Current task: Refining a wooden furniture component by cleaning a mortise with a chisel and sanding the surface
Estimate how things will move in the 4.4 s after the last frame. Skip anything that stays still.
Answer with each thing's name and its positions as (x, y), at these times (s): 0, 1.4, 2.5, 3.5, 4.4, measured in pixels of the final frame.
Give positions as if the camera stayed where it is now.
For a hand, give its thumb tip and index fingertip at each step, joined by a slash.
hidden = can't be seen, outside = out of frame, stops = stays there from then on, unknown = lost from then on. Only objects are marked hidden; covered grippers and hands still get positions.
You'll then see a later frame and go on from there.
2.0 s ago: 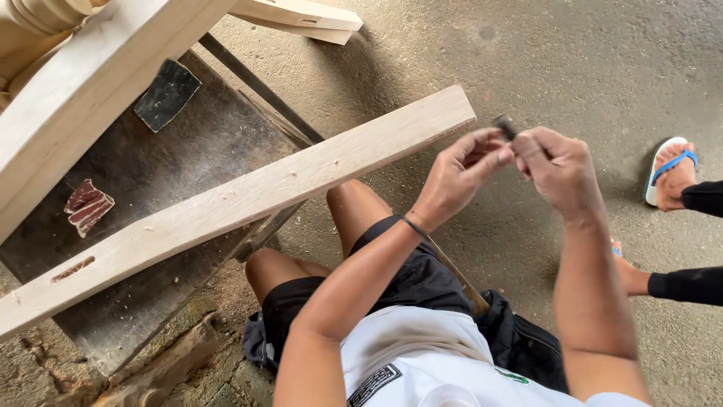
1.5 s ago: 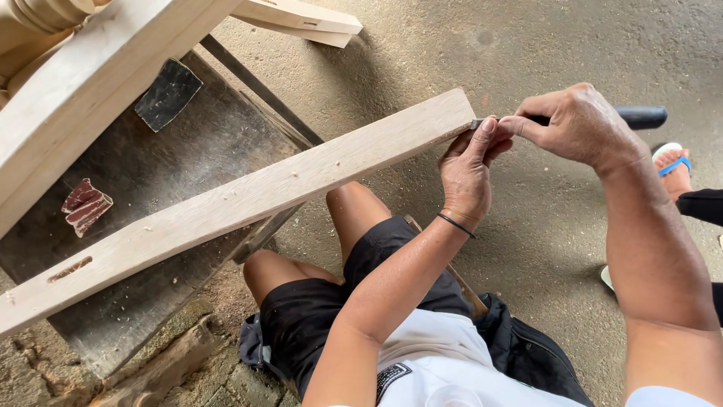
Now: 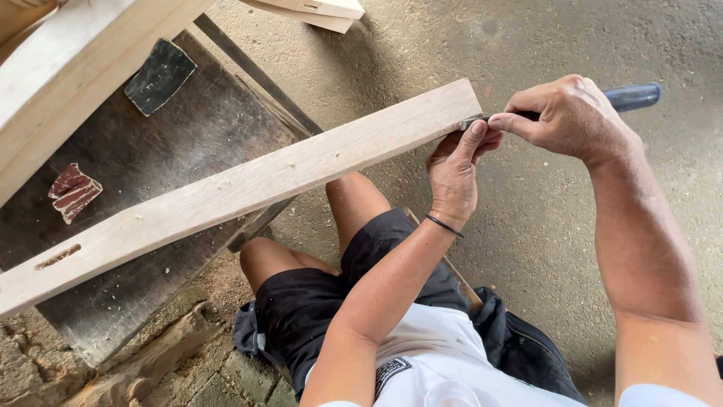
blue-handled chisel: (559, 110) (560, 109) (535, 96) (575, 112) (576, 115)
left hand: (478, 130)/(481, 126) (474, 135)/(479, 128) (451, 133)/(455, 125) (489, 131)/(494, 127) (486, 136)/(494, 131)
right hand: (502, 119)/(513, 122) (499, 116)/(522, 115) (468, 118)/(489, 112) (508, 121)/(539, 119) (507, 124)/(537, 120)

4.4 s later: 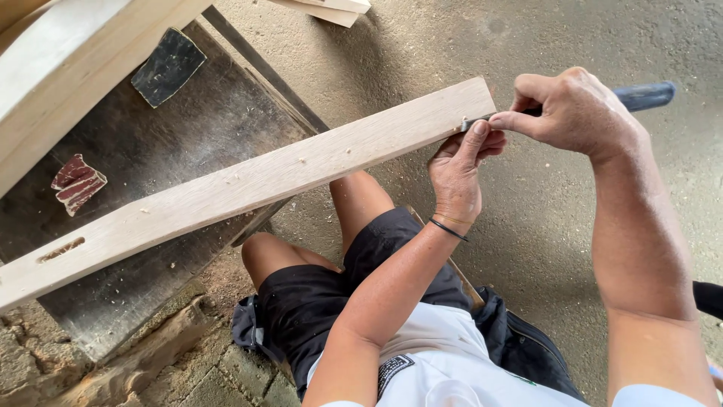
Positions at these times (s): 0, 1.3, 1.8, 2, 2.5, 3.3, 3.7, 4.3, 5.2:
blue-handled chisel: (567, 109) (495, 182) (360, 250) (348, 242) (311, 252) (251, 264) (275, 223) (253, 201) (249, 201)
left hand: (480, 130)/(487, 124) (265, 213)/(194, 212) (272, 266)/(272, 255) outside (430, 194)/(424, 193) (183, 401)/outside (171, 268)/(181, 257) (199, 196)/(209, 188) (194, 206)/(204, 198)
right hand: (500, 118)/(528, 115) (498, 153)/(490, 148) (353, 233)/(344, 233) (341, 221)/(334, 224) (304, 231)/(297, 236) (264, 291)/(235, 251) (283, 244)/(262, 202) (275, 216)/(246, 187) (282, 213)/(247, 188)

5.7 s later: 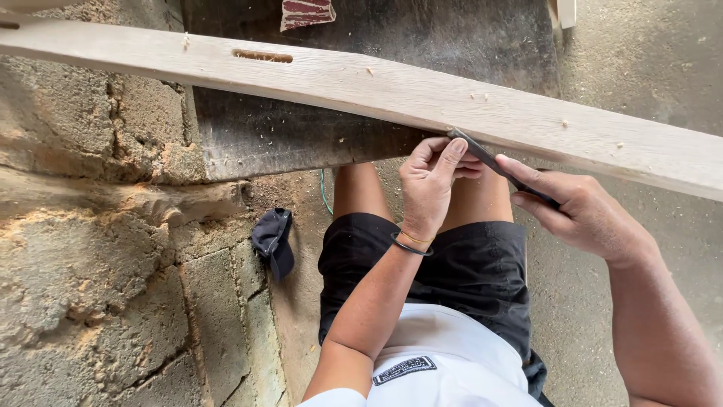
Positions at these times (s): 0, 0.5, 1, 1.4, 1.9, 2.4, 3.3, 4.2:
blue-handled chisel: (525, 184) (526, 179) (533, 179) (511, 169) (510, 173) (489, 171) (450, 158) (512, 166)
left hand: (460, 147)/(465, 144) (461, 144)/(465, 141) (469, 142)/(473, 139) (447, 133)/(450, 132) (444, 133)/(448, 133) (423, 134)/(429, 136) (383, 126)/(389, 124) (449, 139)/(458, 139)
right hand: (523, 206)/(503, 161) (526, 204)/(505, 157) (533, 206)/(513, 157) (516, 194)/(491, 148) (515, 194)/(489, 148) (498, 192)/(470, 147) (455, 178)/(426, 136) (522, 191)/(497, 153)

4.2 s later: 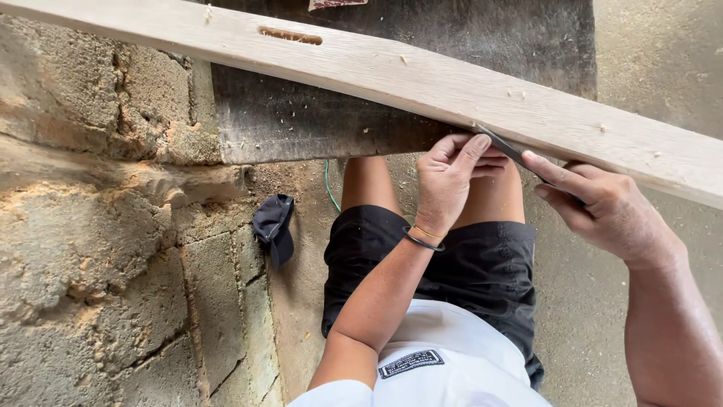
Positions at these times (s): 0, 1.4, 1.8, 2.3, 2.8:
blue-handled chisel: (542, 175) (522, 158) (597, 197) (598, 190) (607, 192)
left hand: (481, 143)/(489, 144) (461, 133)/(467, 139) (533, 158)/(537, 163) (528, 154)/(531, 159) (538, 155)/(540, 160)
right hand: (548, 200)/(526, 161) (522, 191)/(504, 152) (582, 220)/(573, 180) (584, 213)/(569, 171) (594, 216)/(579, 173)

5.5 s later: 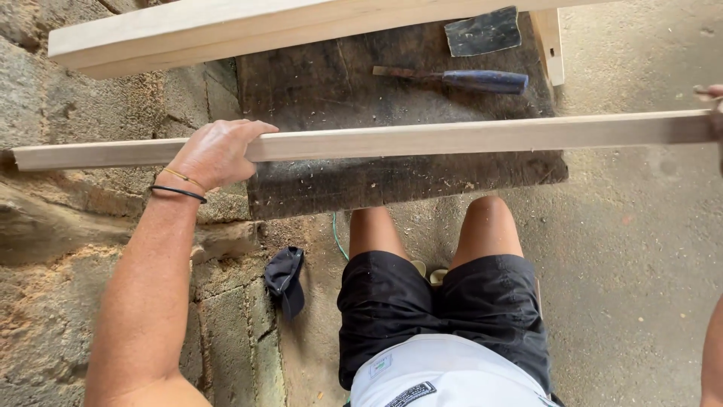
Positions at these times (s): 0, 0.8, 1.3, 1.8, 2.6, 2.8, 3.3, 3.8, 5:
long pale wooden piece with mortises: (356, 142) (453, 145) (476, 154) (512, 156) (512, 156) (463, 149) (456, 143) (456, 144) (475, 136)
worn red sandpaper: (716, 122) (673, 153) (663, 152) (691, 189) (676, 175) (642, 165) (632, 152) (666, 130) (714, 142)
left hand: (251, 160)/(271, 132) (444, 163)/(421, 131) (461, 181)/(464, 128) (594, 195)/(619, 157) (599, 183)/(609, 133) (549, 178)/(568, 107) (558, 170)/(552, 114) (551, 168)/(549, 111) (554, 170)/(560, 113)
right hand: (706, 107)/(705, 91) (644, 167)/(656, 133) (611, 157)/(629, 124) (694, 189)/(631, 166) (603, 173)/(607, 170) (590, 155)/(597, 163) (596, 142)/(594, 166) (639, 126)/(631, 148) (669, 132)/(655, 150)

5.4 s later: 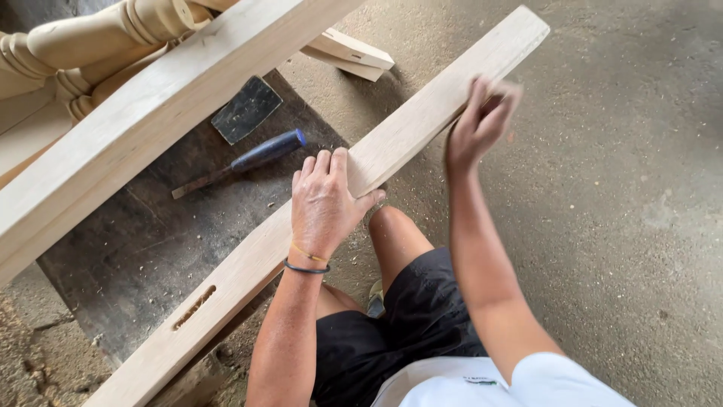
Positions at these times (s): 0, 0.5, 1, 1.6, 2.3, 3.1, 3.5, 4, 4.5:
worn red sandpaper: (488, 99) (538, 73) (562, 34) (536, 70) (487, 108) (545, 53) (543, 47) (546, 46) (481, 105)
right hand: (483, 82)/(482, 90) (535, 59)/(532, 60) (563, 15)/(567, 5) (524, 56)/(526, 56) (470, 90)/(473, 98) (526, 38)/(531, 37) (562, 15)/(556, 16) (535, 21)/(544, 28) (468, 87)/(470, 100)

